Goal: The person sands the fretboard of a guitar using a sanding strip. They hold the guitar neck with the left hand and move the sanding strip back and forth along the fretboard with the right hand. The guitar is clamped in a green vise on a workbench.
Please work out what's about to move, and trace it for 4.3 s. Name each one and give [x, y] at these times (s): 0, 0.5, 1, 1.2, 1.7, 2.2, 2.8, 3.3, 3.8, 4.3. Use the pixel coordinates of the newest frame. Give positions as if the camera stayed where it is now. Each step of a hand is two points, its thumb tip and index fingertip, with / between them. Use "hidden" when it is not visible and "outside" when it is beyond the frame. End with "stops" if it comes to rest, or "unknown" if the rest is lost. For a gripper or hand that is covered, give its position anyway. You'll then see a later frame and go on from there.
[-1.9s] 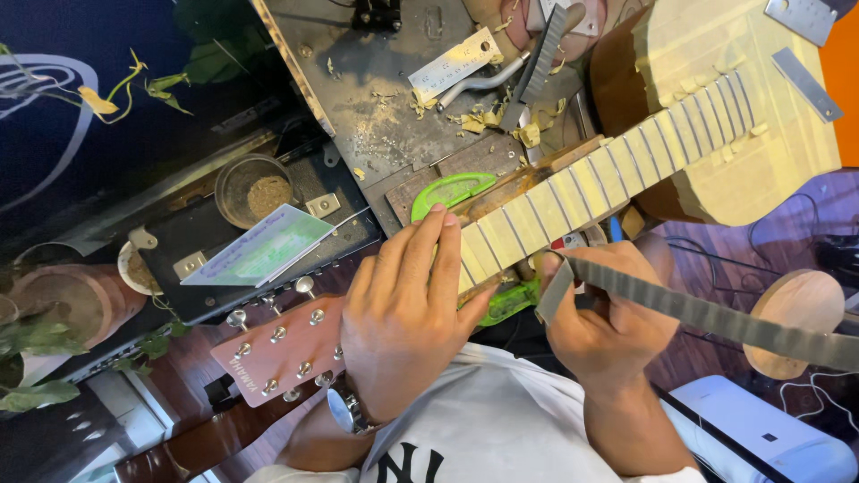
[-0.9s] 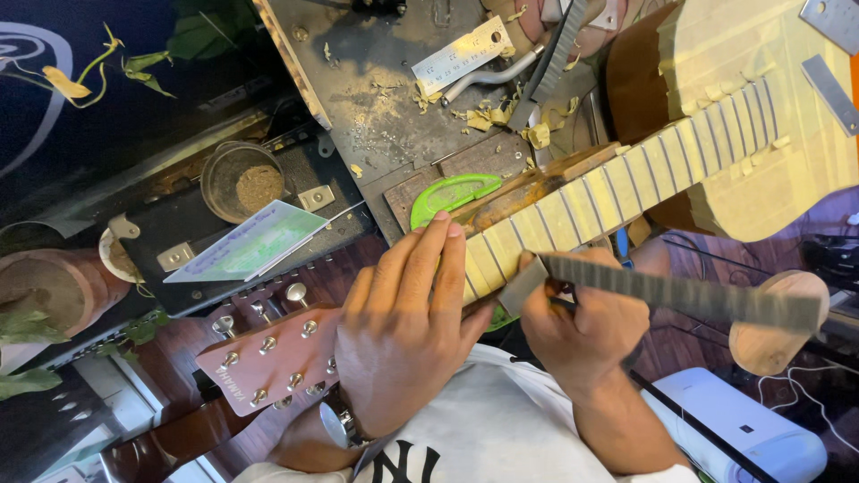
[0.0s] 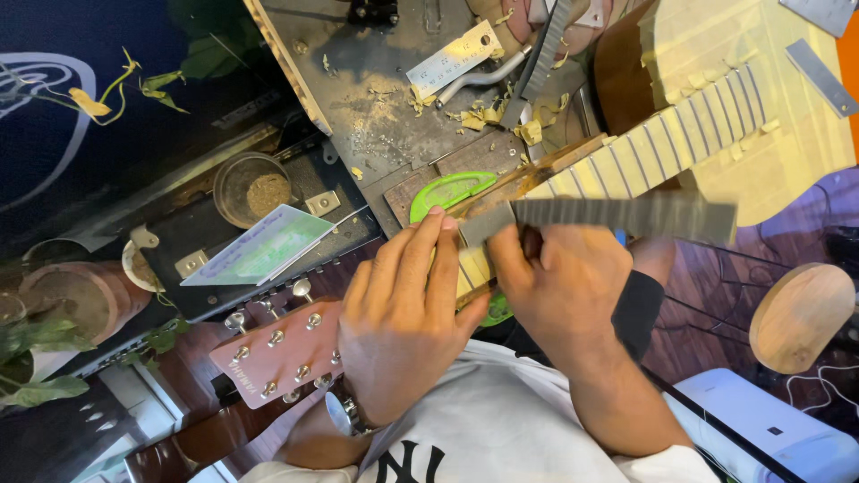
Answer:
gray sanding strip: [604, 213] [618, 306] [708, 303] [675, 348] [609, 316] [557, 256] [618, 288] [755, 320] [762, 370] [727, 363]
right hand: [531, 235]/[541, 276] [524, 245]/[541, 278] [573, 268]/[583, 301] [564, 268]/[569, 273] [536, 264]/[533, 254] [521, 240]/[511, 238] [561, 293]/[558, 306] [633, 318]/[668, 368] [639, 343]/[646, 351] [603, 328]/[608, 334]

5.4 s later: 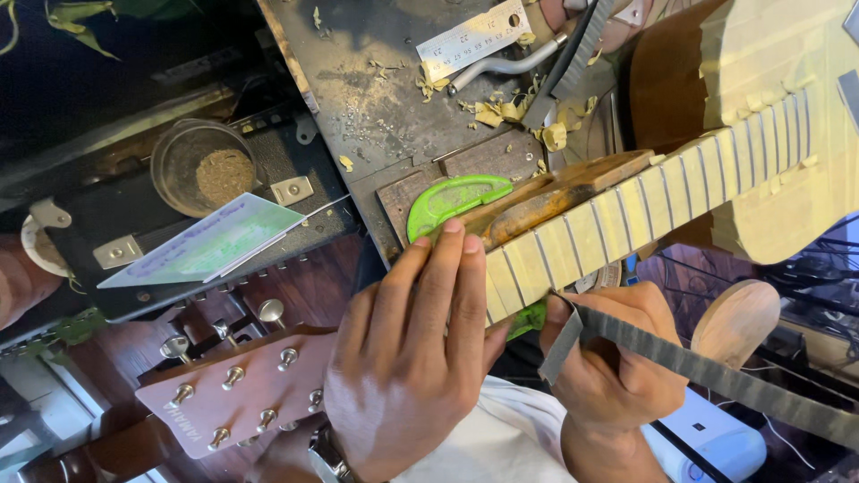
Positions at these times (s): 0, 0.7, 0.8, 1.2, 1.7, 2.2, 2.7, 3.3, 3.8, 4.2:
gray sanding strip: [698, 369] [700, 329] [712, 364] [715, 342] [677, 210] [787, 409] [776, 443] [760, 436] [698, 422] [662, 404]
left hand: [504, 309]/[472, 238] [521, 322]/[475, 238] [519, 322]/[475, 237] [530, 321]/[478, 241] [528, 310]/[481, 253] [508, 317]/[484, 252] [506, 307]/[478, 255] [500, 298]/[474, 249] [494, 293]/[470, 238] [498, 297]/[471, 238]
right hand: [554, 289]/[573, 306] [553, 253]/[570, 284] [555, 265]/[573, 293] [557, 259]/[575, 285] [558, 235]/[578, 269] [643, 360]/[653, 400] [658, 407]/[660, 425] [639, 417]/[641, 427] [590, 415]/[601, 425] [558, 406]/[569, 413]

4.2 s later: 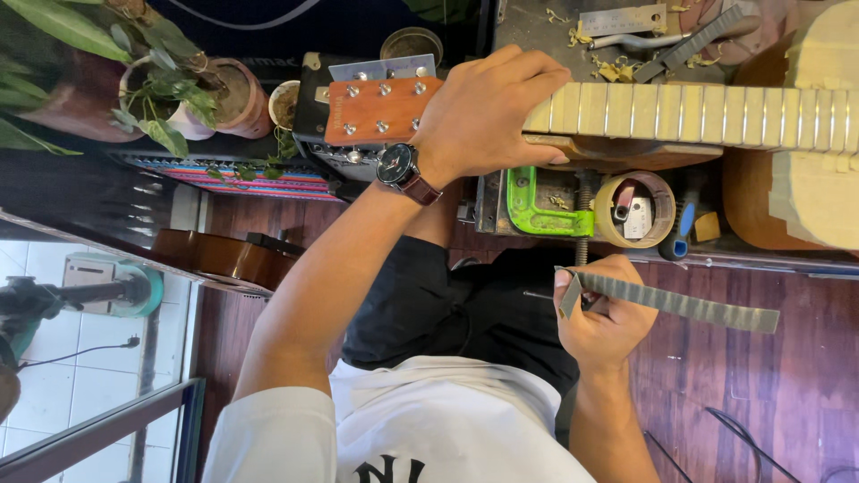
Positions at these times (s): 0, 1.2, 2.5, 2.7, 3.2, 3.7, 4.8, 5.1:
gray sanding strip: [664, 301] [654, 270] [639, 271] [641, 268] [644, 268] [660, 282] [681, 214] [659, 209]
left hand: [562, 158]/[567, 76] [561, 163]/[567, 74] [559, 159]/[587, 96] [552, 161]/[592, 113] [549, 163]/[595, 116] [562, 169]/[561, 127] [564, 197]/[575, 191] [563, 188]/[579, 181]
right hand: [569, 266]/[575, 289] [576, 233]/[578, 259] [572, 237]/[571, 251] [573, 235]/[572, 251] [571, 235]/[572, 250] [585, 232]/[586, 244] [585, 196]/[569, 189] [590, 211]/[566, 207]

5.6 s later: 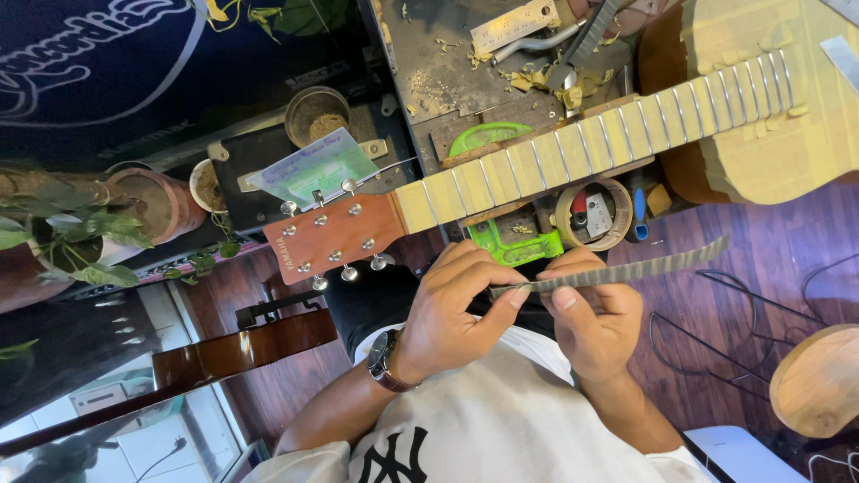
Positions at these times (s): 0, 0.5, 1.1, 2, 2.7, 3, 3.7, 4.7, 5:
gray sanding strip: [611, 275] [634, 348] [607, 377] [613, 304] [585, 335] [611, 307] [667, 270] [625, 227] [624, 219]
left hand: [531, 284]/[531, 280] [506, 295]/[542, 316] [545, 311]/[544, 326] [505, 316]/[510, 310] [477, 304]/[488, 295] [486, 297]/[500, 297] [473, 231]/[507, 178] [484, 208]/[444, 138] [479, 195]/[447, 134]
right hand: [557, 285]/[537, 275] [533, 339]/[553, 327] [514, 325]/[512, 327] [531, 330]/[533, 313] [495, 338]/[506, 314] [518, 323]/[526, 306] [559, 251]/[570, 249] [528, 202]/[534, 207] [528, 192]/[536, 210]

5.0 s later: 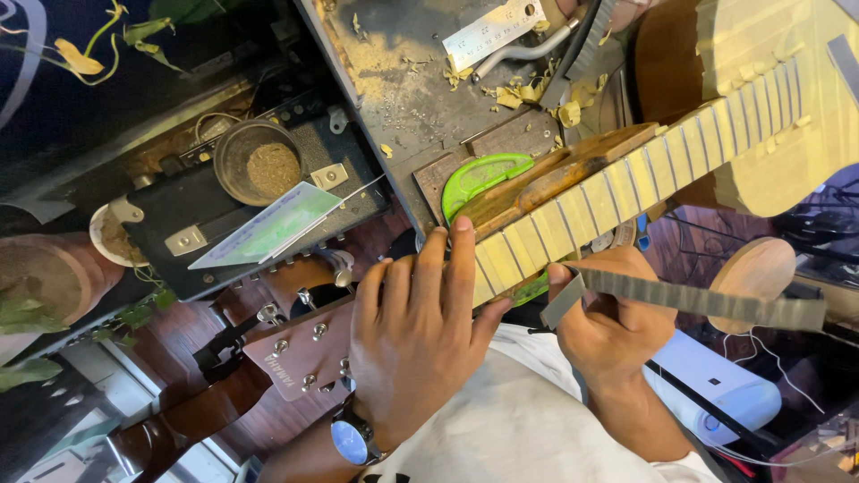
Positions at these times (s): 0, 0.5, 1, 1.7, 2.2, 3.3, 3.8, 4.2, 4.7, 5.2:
gray sanding strip: [678, 298] [671, 308] [623, 240] [629, 264] [635, 316] [581, 266] [598, 301] [625, 320] [604, 248] [645, 321]
left hand: [517, 292]/[463, 219] [518, 293]/[461, 221] [521, 297]/[465, 226] [526, 303]/[470, 224] [523, 299]/[468, 221] [527, 303]/[472, 227] [527, 298]/[467, 221] [525, 297]/[472, 224] [529, 303]/[472, 226] [532, 303]/[472, 223]
right hand: [557, 263]/[567, 279] [547, 246]/[560, 262] [534, 227]/[554, 245] [536, 232]/[550, 240] [554, 246]/[562, 265] [557, 237]/[559, 250] [560, 241]/[573, 268] [556, 249]/[561, 271] [549, 231]/[556, 253] [569, 270]/[573, 299]

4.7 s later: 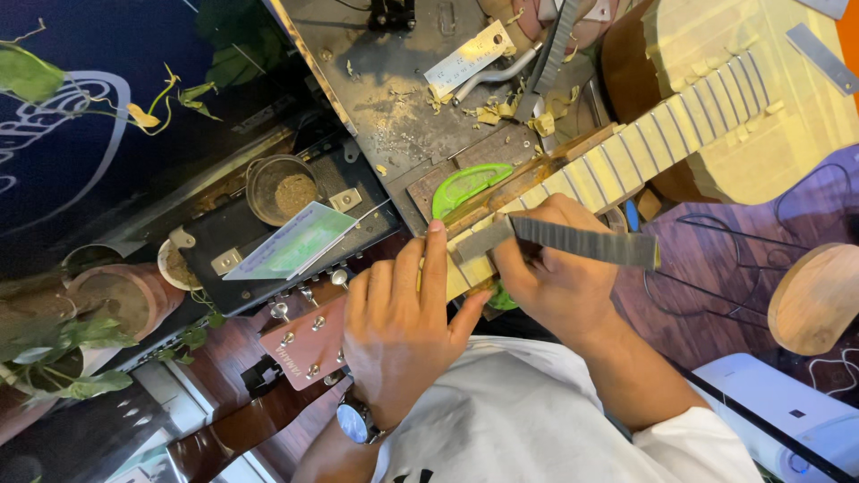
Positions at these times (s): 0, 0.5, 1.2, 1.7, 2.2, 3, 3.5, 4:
gray sanding strip: [566, 239] [608, 305] [581, 347] [597, 302] [592, 266] [593, 305] [574, 242] [607, 315]
right hand: [515, 227]/[523, 246] [534, 260]/[541, 288] [516, 283]/[519, 266] [508, 250]/[521, 249] [514, 231]/[524, 256] [509, 244]/[524, 249] [503, 218]/[520, 244] [520, 246]/[530, 257]

